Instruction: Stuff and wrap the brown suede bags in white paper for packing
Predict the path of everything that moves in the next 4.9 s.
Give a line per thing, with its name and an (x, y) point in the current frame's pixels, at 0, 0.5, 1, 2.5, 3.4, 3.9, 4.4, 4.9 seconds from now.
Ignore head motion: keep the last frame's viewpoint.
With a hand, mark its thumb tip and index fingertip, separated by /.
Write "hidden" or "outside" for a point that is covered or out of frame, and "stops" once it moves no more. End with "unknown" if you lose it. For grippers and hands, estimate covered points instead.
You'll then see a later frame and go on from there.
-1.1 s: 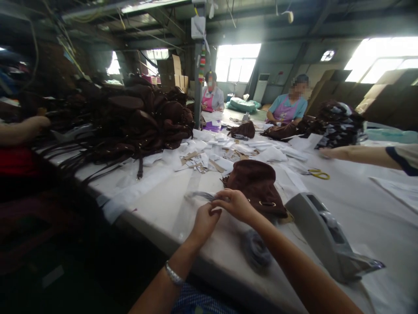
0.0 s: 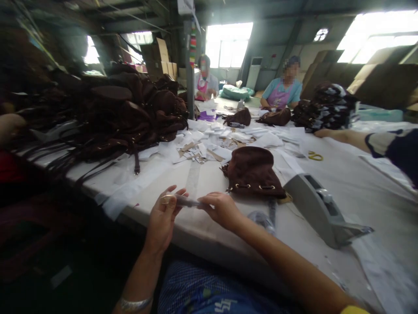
paper-wrapped buckle strap: (188, 202) (199, 237) (225, 258) (229, 228) (234, 228) (235, 223) (227, 221) (209, 189)
left hand: (175, 196)/(176, 189) (193, 244)/(187, 232) (227, 262)/(225, 265) (235, 218)/(231, 219) (238, 218)/(238, 217) (236, 224)/(238, 219) (229, 220)/(232, 214) (202, 190)/(209, 186)
right hand: (198, 206)/(195, 205) (208, 250)/(206, 238) (230, 276)/(225, 251) (243, 235)/(235, 222) (240, 228)/(235, 221) (237, 229)/(238, 224) (229, 226)/(229, 222) (219, 199)/(216, 191)

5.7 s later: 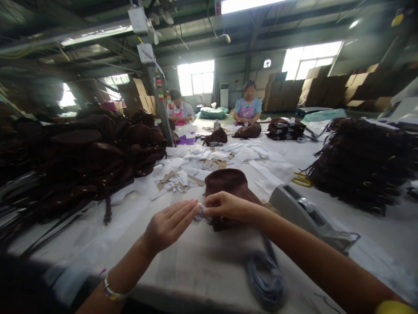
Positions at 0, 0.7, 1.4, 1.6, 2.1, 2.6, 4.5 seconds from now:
brown suede fringed bag: (229, 192) (235, 197) (237, 195) (236, 194) (224, 191) (217, 203) (219, 234)
paper-wrapped buckle strap: (200, 211) (210, 205) (204, 207) (208, 208) (185, 192) (185, 166) (205, 171)
left hand: (190, 218)/(203, 209) (211, 216)/(205, 208) (206, 217)/(203, 209) (210, 222)/(202, 209) (190, 200)/(185, 196) (187, 165)/(184, 164) (206, 176)/(201, 174)
right hand: (203, 213)/(202, 216) (214, 212)/(212, 211) (211, 217)/(208, 212) (213, 218)/(212, 212) (229, 215)/(227, 197) (191, 234)/(197, 207) (223, 170)/(219, 172)

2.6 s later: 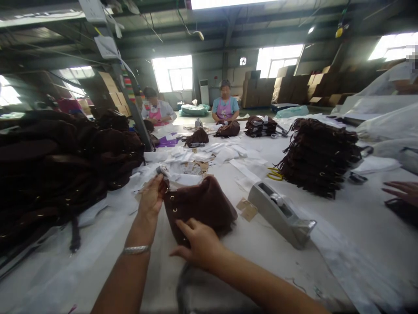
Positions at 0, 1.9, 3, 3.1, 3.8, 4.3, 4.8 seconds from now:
brown suede fringed bag: (199, 209) (202, 240) (206, 264) stops
paper-wrapped buckle strap: (162, 177) (184, 180) (194, 185) stops
left hand: (164, 175)/(162, 174) (184, 186)/(181, 183) (194, 192)/(188, 188) (195, 192)/(189, 188) (197, 194)/(194, 191) (196, 193)/(187, 185) (194, 193)/(186, 187)
right hand: (172, 249)/(177, 219) (204, 175)/(200, 177) (200, 188)/(195, 185) (200, 188)/(195, 186) (197, 193)/(194, 189) (199, 193)/(195, 190) (212, 183)/(201, 190)

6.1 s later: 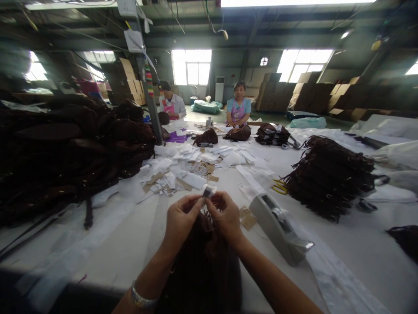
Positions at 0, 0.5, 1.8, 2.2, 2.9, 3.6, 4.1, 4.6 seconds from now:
paper-wrapped buckle strap: (207, 193) (205, 193) (207, 190) (202, 191) (192, 193) (196, 194) (199, 195) (206, 195)
piece of clear tape: hidden hidden hidden hidden hidden (308, 237) (307, 248) (211, 187)
left hand: (204, 201)/(203, 196) (200, 199)/(197, 196) (206, 197)/(202, 186) (206, 197)/(200, 186) (201, 197)/(192, 188) unknown
right hand: (207, 200)/(210, 197) (205, 201)/(209, 199) (210, 199)/(210, 195) (210, 197)/(209, 198) (268, 210)/(265, 204) (316, 233)/(311, 238) (308, 247)/(305, 252) (226, 214)/(223, 197)

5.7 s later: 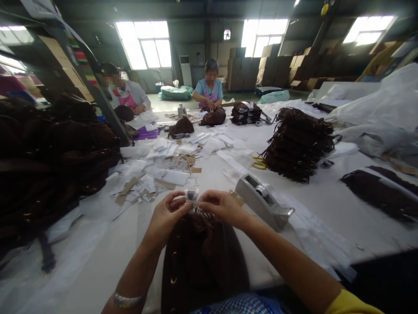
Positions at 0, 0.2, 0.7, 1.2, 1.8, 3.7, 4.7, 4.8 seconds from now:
brown suede fringed bag: (204, 262) (204, 262) (204, 262) (204, 262) (204, 262) (171, 196) (192, 227) (193, 230)
paper-wrapped buckle strap: (192, 195) (192, 197) (194, 198) (194, 197) (156, 203) stops
piece of clear tape: (192, 188) (193, 190) (195, 196) hidden hidden hidden hidden hidden
left hand: (192, 204)/(187, 193) (193, 205)/(188, 194) (196, 208)/(192, 199) (197, 206)/(190, 203) (145, 218)/(138, 213) unknown
right hand: (198, 205)/(201, 206) (198, 204)/(199, 205) (202, 205)/(200, 201) (197, 202)/(193, 205) (224, 234)/(217, 212) (155, 228)/(139, 253) (222, 234)/(220, 212) (225, 236)/(223, 216)

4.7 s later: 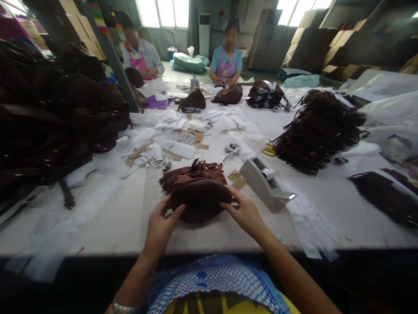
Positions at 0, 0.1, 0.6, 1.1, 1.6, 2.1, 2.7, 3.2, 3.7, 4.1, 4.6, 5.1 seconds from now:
brown suede fringed bag: (197, 192) (198, 194) (197, 192) (194, 193) (196, 195) (196, 195) (197, 199) (196, 197) (195, 198) (195, 200) (197, 199) (199, 200)
left hand: (183, 206)/(177, 195) (176, 208)/(177, 199) (174, 203)/(172, 200) (173, 216)/(172, 205) (180, 209)/(178, 203) (183, 212)/(178, 203) (173, 220)/(175, 214) (171, 221)/(175, 210) (168, 222)/(170, 209) (166, 230)/(174, 223) (205, 235)/(214, 220) (208, 239)/(214, 220)
right hand: (223, 204)/(224, 186) (226, 205)/(226, 189) (229, 202)/(229, 203) (230, 204)/(228, 199) (226, 205)/(226, 200) (224, 205)/(219, 193) (234, 206)/(230, 205) (227, 207)/(217, 203) (226, 207)/(217, 206) (226, 206)/(220, 208) (236, 214)/(224, 209) (236, 193)/(230, 189)

